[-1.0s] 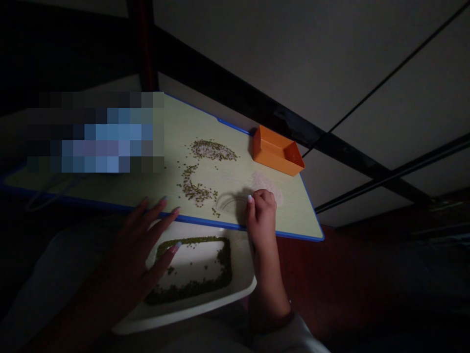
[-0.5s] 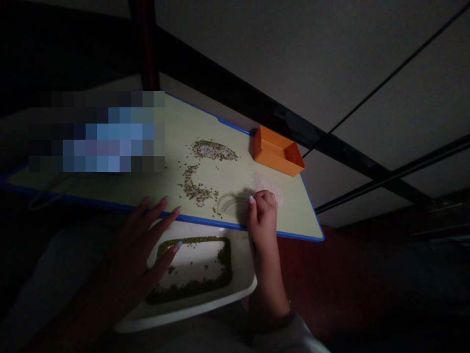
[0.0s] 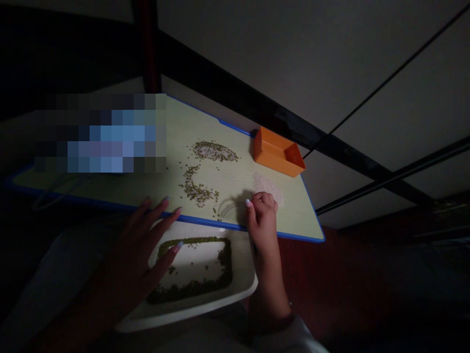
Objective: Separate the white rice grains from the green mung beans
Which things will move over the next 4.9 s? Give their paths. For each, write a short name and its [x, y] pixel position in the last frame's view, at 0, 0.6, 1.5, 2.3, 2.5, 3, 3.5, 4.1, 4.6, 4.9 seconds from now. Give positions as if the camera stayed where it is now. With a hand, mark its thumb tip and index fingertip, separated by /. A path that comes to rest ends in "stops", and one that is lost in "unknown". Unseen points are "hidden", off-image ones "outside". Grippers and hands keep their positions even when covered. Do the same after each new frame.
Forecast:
clear plastic protractor: [234, 209] [232, 210] [229, 204] [221, 210] [220, 212] [227, 209] [222, 204] [233, 204] stops
right hand: [250, 202]/[247, 214] [248, 203]/[246, 214] [242, 197]/[242, 208] [236, 201]/[236, 210] [234, 203]/[235, 212] [245, 205]/[242, 217] [233, 201]/[233, 210] [248, 202]/[245, 212] [251, 205]/[244, 214] [248, 200]/[244, 210]

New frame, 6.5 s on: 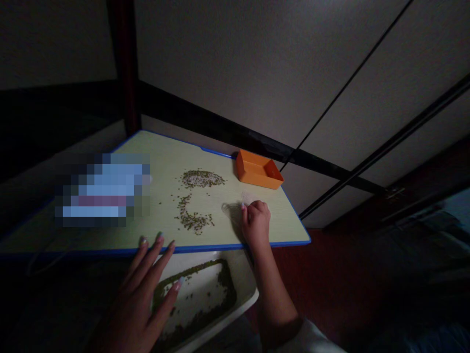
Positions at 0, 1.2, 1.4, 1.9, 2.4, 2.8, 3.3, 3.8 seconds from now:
clear plastic protractor: [234, 210] [249, 215] [234, 221] [191, 203] [173, 225] [181, 222] [209, 201] [214, 195]
left hand: [175, 283]/[176, 247] [171, 286]/[173, 250] [174, 283]/[174, 249] [174, 281]/[180, 250] [139, 284]/[147, 253] [97, 187]/[101, 165] [164, 260]/[161, 233] [165, 268]/[164, 238]
right hand: [245, 206]/[242, 214] [263, 213]/[255, 229] [249, 219]/[246, 232] [205, 195]/[206, 215] [193, 216]/[190, 237] [200, 215]/[194, 235] [227, 197]/[218, 212] [222, 195]/[222, 202]

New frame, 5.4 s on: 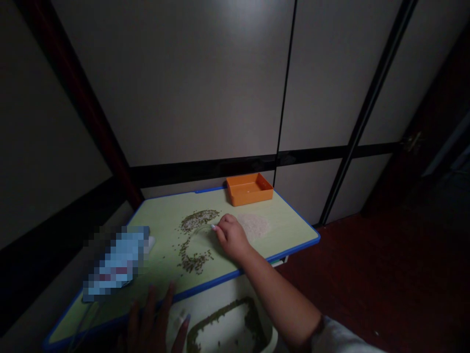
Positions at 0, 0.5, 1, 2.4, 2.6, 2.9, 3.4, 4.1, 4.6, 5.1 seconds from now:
clear plastic protractor: [208, 231] [210, 229] [211, 233] [183, 219] [185, 219] [186, 221] [185, 233] [200, 217] [201, 219] [207, 237]
right hand: [213, 229]/[216, 237] [217, 227]/[219, 233] [215, 230]/[220, 233] [186, 214]/[189, 214] [187, 215]/[190, 216] [189, 217]/[191, 219] [187, 230]/[189, 230] [203, 214]/[205, 213] [208, 217]/[207, 216] [206, 233]/[205, 233]

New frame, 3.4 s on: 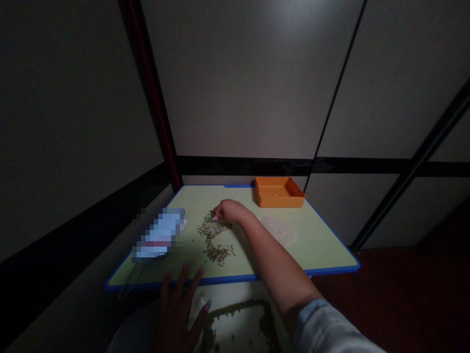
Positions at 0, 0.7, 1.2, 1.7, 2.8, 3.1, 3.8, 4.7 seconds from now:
clear plastic protractor: [212, 222] [228, 209] [228, 211] [231, 230] [212, 209] [209, 210] [199, 217] [193, 225]
right hand: [215, 219]/[216, 220] [231, 208]/[232, 207] [234, 211]/[233, 210] [231, 226]/[230, 226] [216, 203]/[218, 205] [213, 205]/[215, 206] [201, 213]/[205, 213] [196, 220]/[200, 220]

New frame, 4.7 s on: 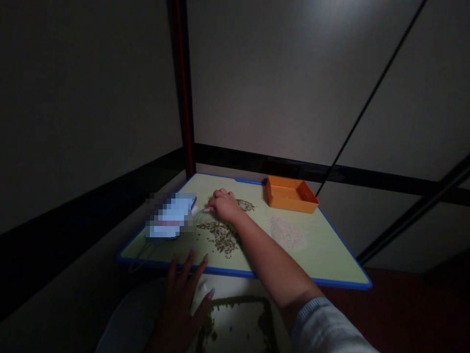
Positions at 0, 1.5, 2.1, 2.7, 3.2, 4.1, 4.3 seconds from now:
clear plastic protractor: [202, 213] [199, 214] [211, 208] [202, 218] [198, 225] [195, 230] [200, 234]
right hand: [206, 208]/[209, 209] [204, 216]/[208, 213] [215, 209]/[219, 208] [208, 219]/[212, 217] [203, 224]/[206, 222] [203, 226]/[196, 229] [211, 230]/[202, 232]

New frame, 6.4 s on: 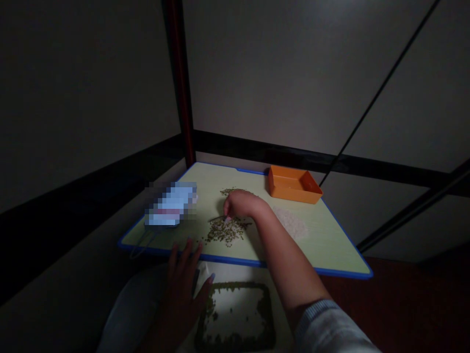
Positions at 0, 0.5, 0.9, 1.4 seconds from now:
clear plastic protractor: [222, 220] [224, 218] [235, 201] [235, 211]
right hand: [229, 219]/[224, 217] [230, 218]/[225, 216] [242, 199]/[240, 196] [244, 210]/[239, 208]

